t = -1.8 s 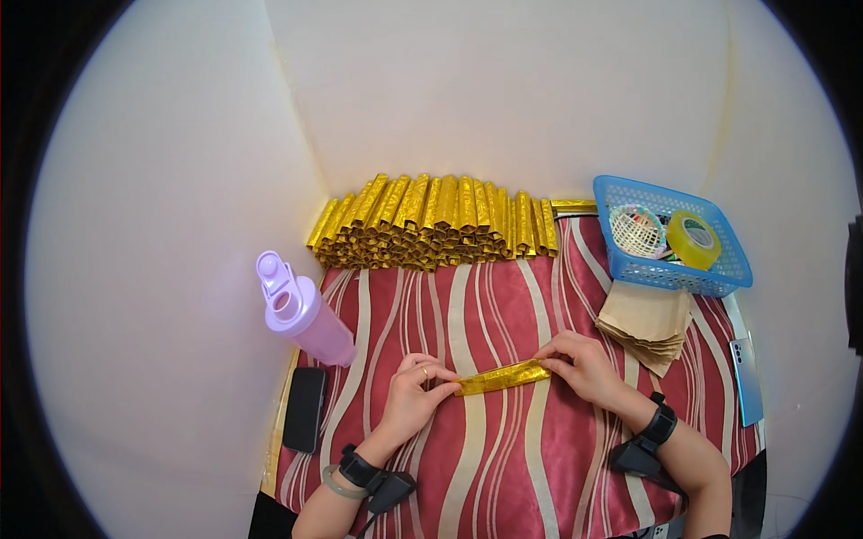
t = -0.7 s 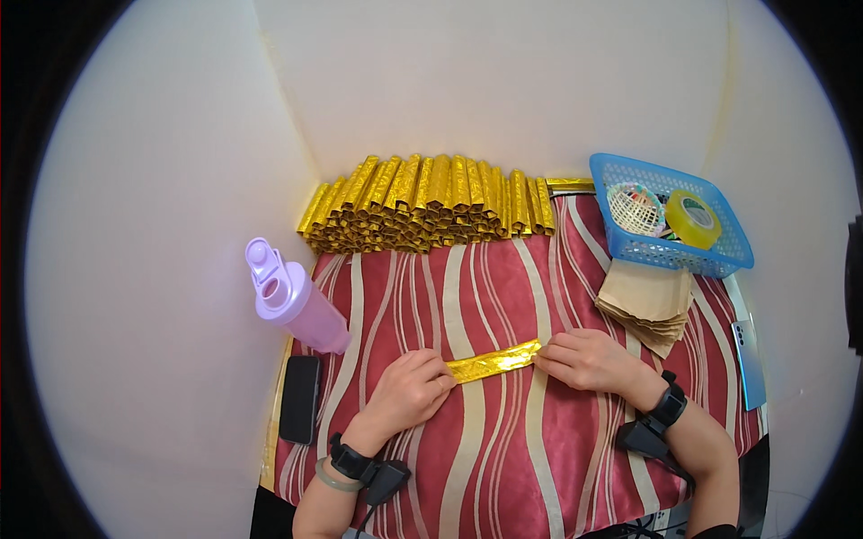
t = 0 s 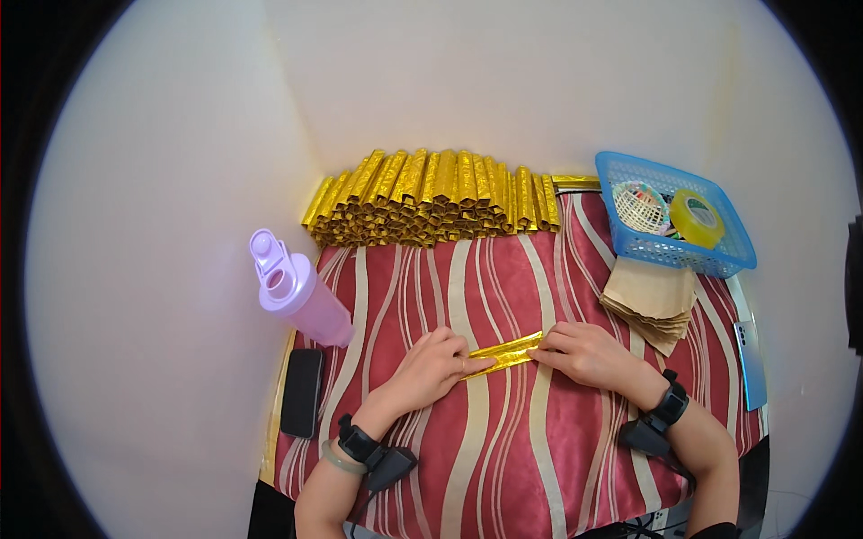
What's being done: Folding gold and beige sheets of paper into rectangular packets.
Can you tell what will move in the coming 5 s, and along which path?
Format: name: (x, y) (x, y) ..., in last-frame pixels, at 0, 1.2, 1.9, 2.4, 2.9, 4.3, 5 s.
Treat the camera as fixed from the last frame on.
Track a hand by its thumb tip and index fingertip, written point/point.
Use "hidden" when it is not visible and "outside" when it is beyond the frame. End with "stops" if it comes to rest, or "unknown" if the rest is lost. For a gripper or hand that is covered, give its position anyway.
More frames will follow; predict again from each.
left hand: (464, 372)/(495, 363) (463, 369)/(502, 365) (463, 375)/(501, 366) (459, 378)/(499, 368) (430, 390)/(478, 373) (482, 379)/(502, 333) (476, 411)/(473, 362)
right hand: (552, 365)/(537, 353) (552, 367)/(522, 359) (541, 385)/(522, 357) (514, 425)/(510, 345) (500, 426)/(503, 345) unknown

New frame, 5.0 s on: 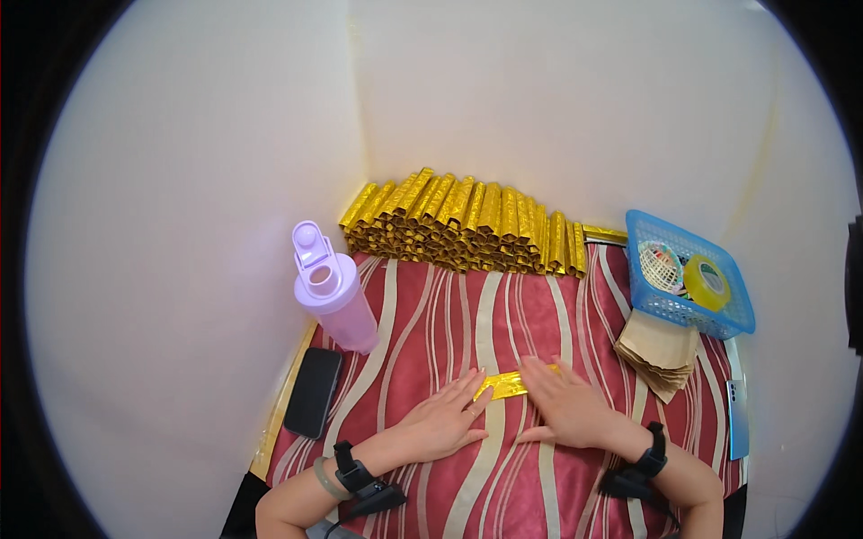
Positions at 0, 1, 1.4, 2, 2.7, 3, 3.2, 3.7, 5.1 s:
gold and beige paper sheet: (512, 384) (519, 383) (519, 384) (523, 387) (520, 413) stops
left hand: (485, 435)/(489, 388) (486, 442)/(491, 392) (481, 432)/(487, 393) (488, 403)/(489, 387) (483, 411)/(488, 404) (476, 444)/(490, 438) (471, 442)/(482, 434) (479, 436)/(480, 429) (482, 433)/(476, 424)
right hand: (515, 444)/(520, 369) (511, 455)/(507, 379) (565, 426)/(565, 362) (565, 398)/(572, 380) (559, 423)/(562, 414) (559, 428)/(560, 419) (566, 433)/(562, 425) (565, 429)/(567, 420) (561, 423)/(573, 409)

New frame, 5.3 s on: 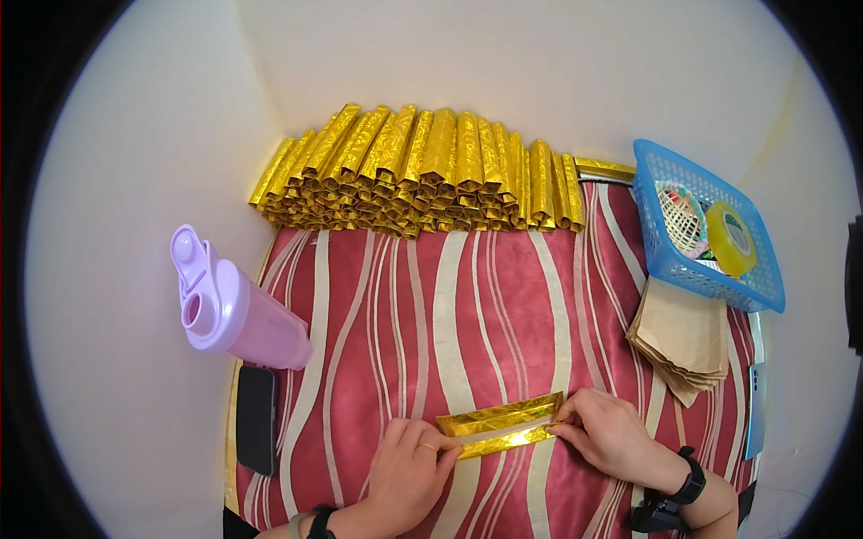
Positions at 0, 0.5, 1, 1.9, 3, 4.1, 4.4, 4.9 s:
left hand: (453, 452)/(446, 445) (450, 457)/(443, 452) (450, 461)/(446, 453) (457, 466)/(476, 453) (464, 444)/(467, 439) (459, 448)/(487, 448) (457, 452)/(486, 454) (466, 460)/(479, 457)
right hand: (553, 432)/(568, 416) (551, 436)/(567, 418) (552, 435)/(565, 418) (553, 460)/(520, 438) (530, 501)/(477, 454) (565, 488)/(533, 437) (587, 477)/(564, 422) (575, 477)/(563, 422)

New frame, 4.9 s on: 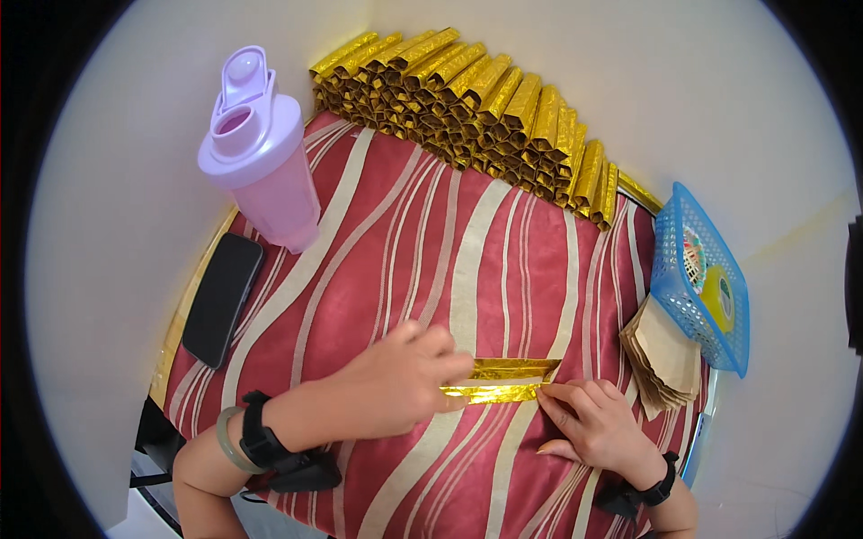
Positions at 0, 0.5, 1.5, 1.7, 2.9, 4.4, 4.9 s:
gold and beige paper sheet: (496, 381) (498, 383) (485, 381) (495, 388) (486, 404) (483, 399) (485, 398)
left hand: (443, 406)/(456, 406) (458, 417)/(489, 397) (453, 411)/(460, 382) (472, 425)/(480, 381) (422, 428)/(422, 415) (427, 410)/(422, 402) (427, 416)/(469, 403)
right hand: (536, 455)/(542, 396) (532, 452)/(525, 401) (503, 466)/(506, 465) (522, 459)/(517, 454) (535, 430)/(544, 411) (531, 407)/(543, 399) (532, 407)/(542, 395)

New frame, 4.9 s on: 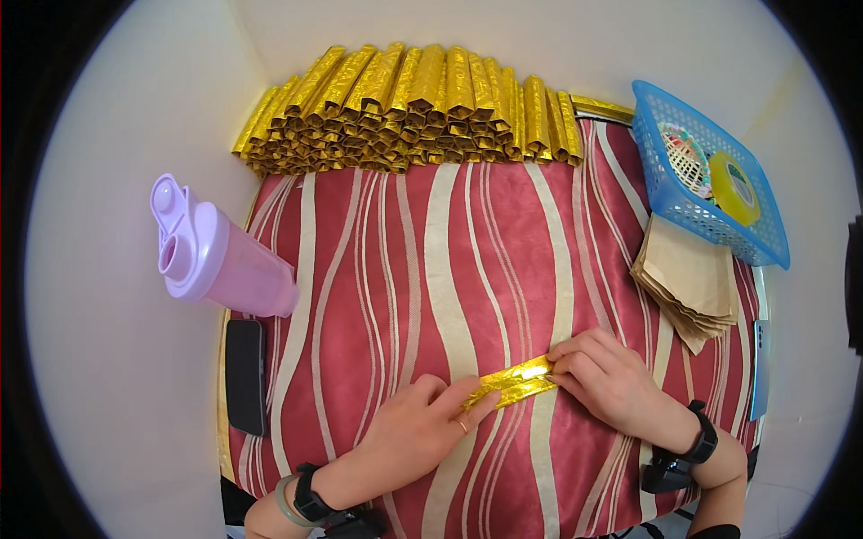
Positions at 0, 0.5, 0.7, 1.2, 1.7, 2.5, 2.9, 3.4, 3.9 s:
left hand: (457, 419)/(492, 395) (452, 422)/(492, 396) (447, 425)/(476, 398) (421, 452)/(443, 411) (446, 449)/(472, 406) (442, 446)/(471, 408) (446, 444)/(474, 405) (441, 438)/(460, 405) (460, 423)/(451, 411)
right hand: (557, 380)/(562, 366) (527, 467)/(515, 377) (529, 472)/(514, 376) (532, 475)/(516, 376) (530, 472)/(515, 374) (524, 477)/(515, 378) (507, 492)/(499, 389) (551, 457)/(544, 370) (563, 399)/(547, 375)

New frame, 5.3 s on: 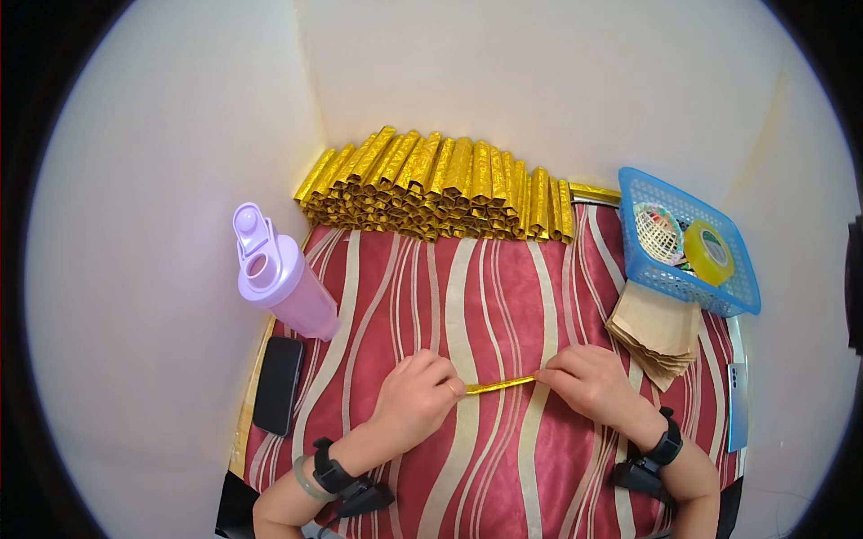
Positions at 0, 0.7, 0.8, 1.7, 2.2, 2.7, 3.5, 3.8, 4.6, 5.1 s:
left hand: (462, 401)/(457, 395) (470, 402)/(499, 395) (469, 401)/(499, 395) (440, 403)/(492, 397) (430, 421)/(468, 401) (430, 423)/(464, 405) (421, 389)/(441, 385) (498, 363)/(507, 323) (495, 377)/(492, 332) (490, 392)/(511, 357)
right hand: (550, 389)/(544, 377) (529, 431)/(520, 377) (523, 445)/(517, 378) (525, 440)/(512, 381) (544, 433)/(537, 373) (481, 470)/(481, 387) (538, 452)/(532, 375) (538, 447)/(531, 374) (529, 447)/(531, 368) (538, 443)/(532, 372)

